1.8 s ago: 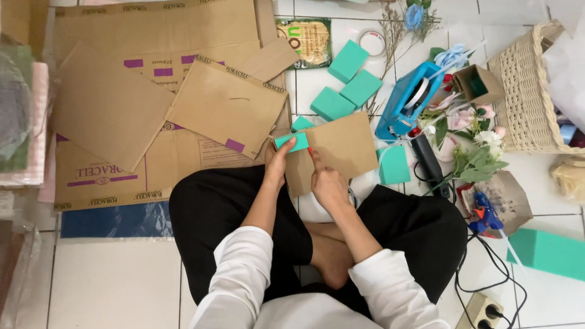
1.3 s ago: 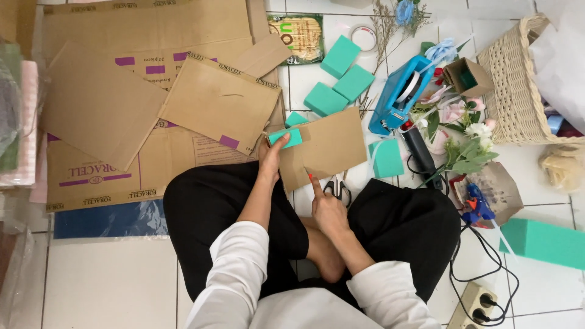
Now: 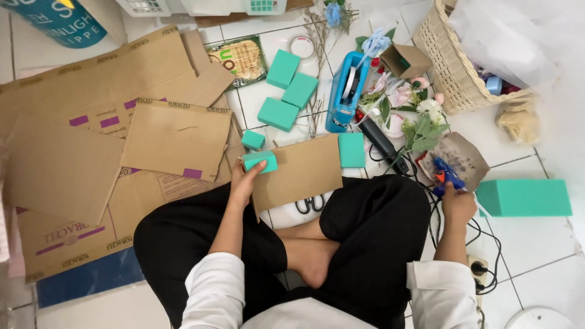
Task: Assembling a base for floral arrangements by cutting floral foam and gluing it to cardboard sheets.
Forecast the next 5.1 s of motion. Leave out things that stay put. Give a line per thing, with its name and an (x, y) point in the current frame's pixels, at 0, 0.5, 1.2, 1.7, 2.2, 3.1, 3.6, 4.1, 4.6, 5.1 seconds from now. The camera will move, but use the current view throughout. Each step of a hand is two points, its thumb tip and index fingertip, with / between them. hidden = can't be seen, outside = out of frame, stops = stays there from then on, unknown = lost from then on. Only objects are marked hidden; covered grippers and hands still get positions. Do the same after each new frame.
blue hot glue gun: (447, 176) (459, 174) (303, 171) (307, 169) (302, 174) (303, 163) (375, 159) (448, 177) stops
left hand: (268, 162)/(255, 156) (251, 163)/(254, 155) (265, 167)/(255, 150) (260, 165)/(253, 150) (257, 166)/(251, 151) (254, 163)/(249, 150) (250, 162)/(245, 153) (258, 171)/(258, 157) (263, 177)/(255, 153) (273, 174)/(249, 157)
right hand: (449, 182)/(459, 194) (444, 181)/(444, 179) (298, 179)/(311, 181) (305, 180)/(316, 184) (298, 183)/(311, 186) (299, 172)/(313, 174) (364, 170)/(378, 175) (465, 172)/(468, 176) (292, 144)/(292, 142) (297, 176)/(286, 152)

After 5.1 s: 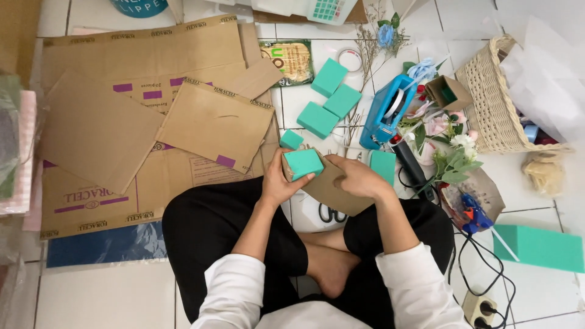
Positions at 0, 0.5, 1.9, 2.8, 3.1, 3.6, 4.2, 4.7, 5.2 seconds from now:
green floral foam block: (303, 164) (305, 163) (288, 152) (276, 148) (277, 146) (279, 148) (263, 142) (291, 158) (289, 152)
folded cardboard piece: (331, 187) (313, 176) (321, 166) (313, 155) (314, 155) (314, 160) (299, 148) (324, 180) (303, 180)
red utility knife: (359, 159) (359, 159) (359, 159) (305, 154) (298, 152) (306, 170) (357, 173) (359, 176) (361, 178)
left hand: (312, 177)/(292, 155) (316, 174)/(293, 154) (297, 152)/(284, 147) (283, 143)/(276, 144) (288, 145)/(281, 146) (289, 150)/(280, 145) (268, 143)/(253, 141) (294, 169)/(292, 153) (308, 162)/(276, 141)
right hand: (336, 183)/(327, 158) (296, 194)/(312, 156) (386, 196)/(386, 192) (315, 183)/(308, 159) (309, 182)/(302, 156) (317, 203)/(310, 176) (357, 198)/(360, 177) (340, 165)/(334, 156) (305, 173)/(307, 155)

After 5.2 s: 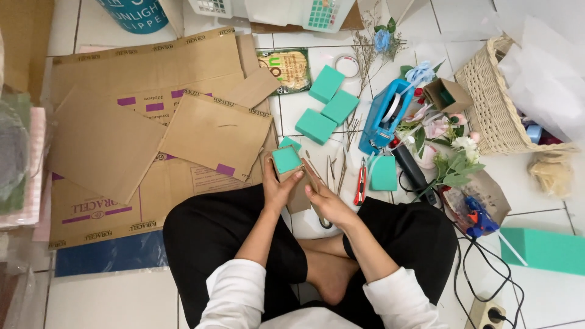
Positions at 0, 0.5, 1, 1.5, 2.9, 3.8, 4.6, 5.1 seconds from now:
green floral foam block: (286, 160) (289, 163) (281, 164) (293, 168) (287, 168) (288, 167) (289, 168) (298, 173)
folded cardboard piece: (301, 187) (318, 179) (313, 177) (329, 184) (319, 183) (318, 183) (323, 183) (335, 194)
blue hot glue gun: (479, 218) (479, 218) (481, 217) (450, 204) (339, 187) (336, 183) (421, 179) (476, 218)
left hand: (305, 170)/(274, 149) (304, 173)/(277, 155) (281, 169)/(272, 164) (302, 171)/(290, 165) (296, 174)/(290, 164) (297, 176)/(288, 166) (296, 171)/(278, 161) (286, 173)/(292, 173)
right hand: (301, 181)/(303, 162) (394, 189)/(390, 176) (469, 220)/(473, 228) (434, 211)/(419, 233) (332, 193)/(346, 197) (331, 190)/(345, 194) (416, 193)/(432, 206) (452, 174)/(444, 172)

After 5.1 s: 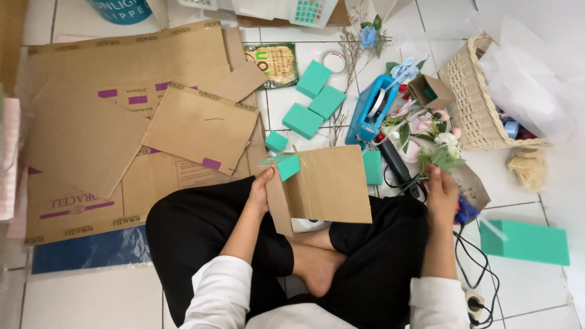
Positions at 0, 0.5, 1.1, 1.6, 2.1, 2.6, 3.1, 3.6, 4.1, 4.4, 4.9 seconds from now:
green floral foam block: (286, 165) (285, 162) (293, 161) (295, 162) (292, 161) (290, 161) (292, 170) (298, 172) (295, 168) stops
folded cardboard piece: (323, 186) (299, 198) (305, 193) (303, 193) (296, 190) (295, 196) (306, 202) (312, 203) (311, 197) (308, 202) (307, 203)
blue hot glue gun: (465, 211) (465, 211) (465, 211) (465, 211) (465, 211) (465, 211) (465, 211) (459, 207) (386, 200) (339, 193) (338, 195)
left hand: (273, 165)/(280, 166) (295, 172)/(275, 159) (292, 166)/(279, 156) (303, 176)/(294, 161) (303, 169)/(283, 159) (300, 166)/(286, 162) (302, 179)/(291, 169) (304, 183)/(295, 171) stops
right hand: (434, 166)/(427, 165) (327, 161)/(302, 166) (297, 185)/(307, 175) (307, 180)/(315, 170) (289, 193)/(311, 158) (309, 186)/(314, 164) (445, 210)/(441, 204) (451, 210)/(456, 215) (377, 210)/(384, 216) (333, 201)/(345, 207) (332, 202)/(346, 206)

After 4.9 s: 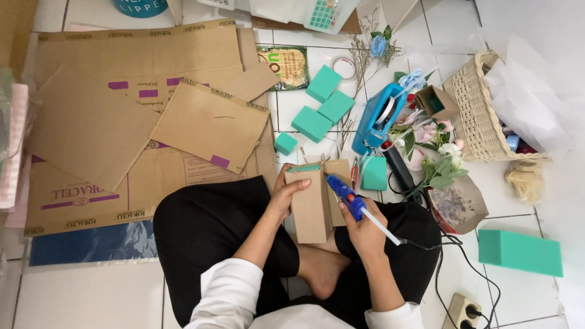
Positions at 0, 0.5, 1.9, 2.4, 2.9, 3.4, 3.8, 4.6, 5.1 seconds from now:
green floral foam block: (303, 169) (308, 173) (310, 170) (319, 154) (317, 162) hidden hidden hidden hidden
folded cardboard piece: (316, 201) (322, 206) (316, 190) (318, 193) (324, 186) (365, 155) (369, 153) (382, 156) (371, 218)
blue hot glue gun: (346, 196) (421, 207) (450, 210) stops
left hand: (312, 182)/(301, 172) (312, 186)/(303, 175) (324, 184)/(298, 166) (302, 166)/(305, 159) (321, 181)/(312, 154) (366, 137)/(360, 127) (364, 145)/(361, 150) (362, 167)/(348, 179) (377, 139)/(375, 142)
right hand: (340, 201)/(353, 206) (412, 212)/(419, 235) (297, 216)/(335, 172) (319, 195)/(331, 159) (308, 195)/(330, 157) (363, 171)/(374, 142) (365, 171)/(375, 142) (380, 176)/(392, 142) (368, 240)/(379, 200)

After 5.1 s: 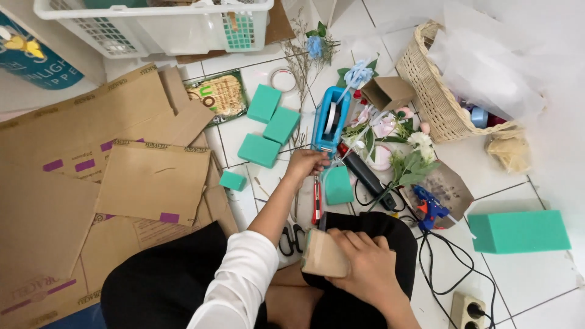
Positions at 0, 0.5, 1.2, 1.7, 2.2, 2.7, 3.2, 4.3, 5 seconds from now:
green floral foam block: hidden hidden (321, 243) (335, 223) (276, 216) hidden hidden hidden hidden
folded cardboard piece: (326, 254) (327, 261) (346, 249) (354, 271) (303, 242) (273, 238) (266, 247) (306, 180) (300, 170)
left hand: (327, 154)/(327, 157) (330, 156)/(331, 158) (302, 173)/(296, 178) (259, 235)/(258, 238) (273, 272)/(271, 281) (264, 244)/(265, 250) (236, 232)/(221, 215) (291, 172)/(273, 147) (312, 200)/(312, 212)
right hand: (329, 279)/(331, 233) (329, 282)/(329, 237) (337, 287)/(347, 220) (348, 269)/(345, 245) (287, 254)/(305, 207) (280, 258)/(277, 218) (273, 270)/(273, 227) (319, 202)/(320, 167) (313, 193)/(325, 165)

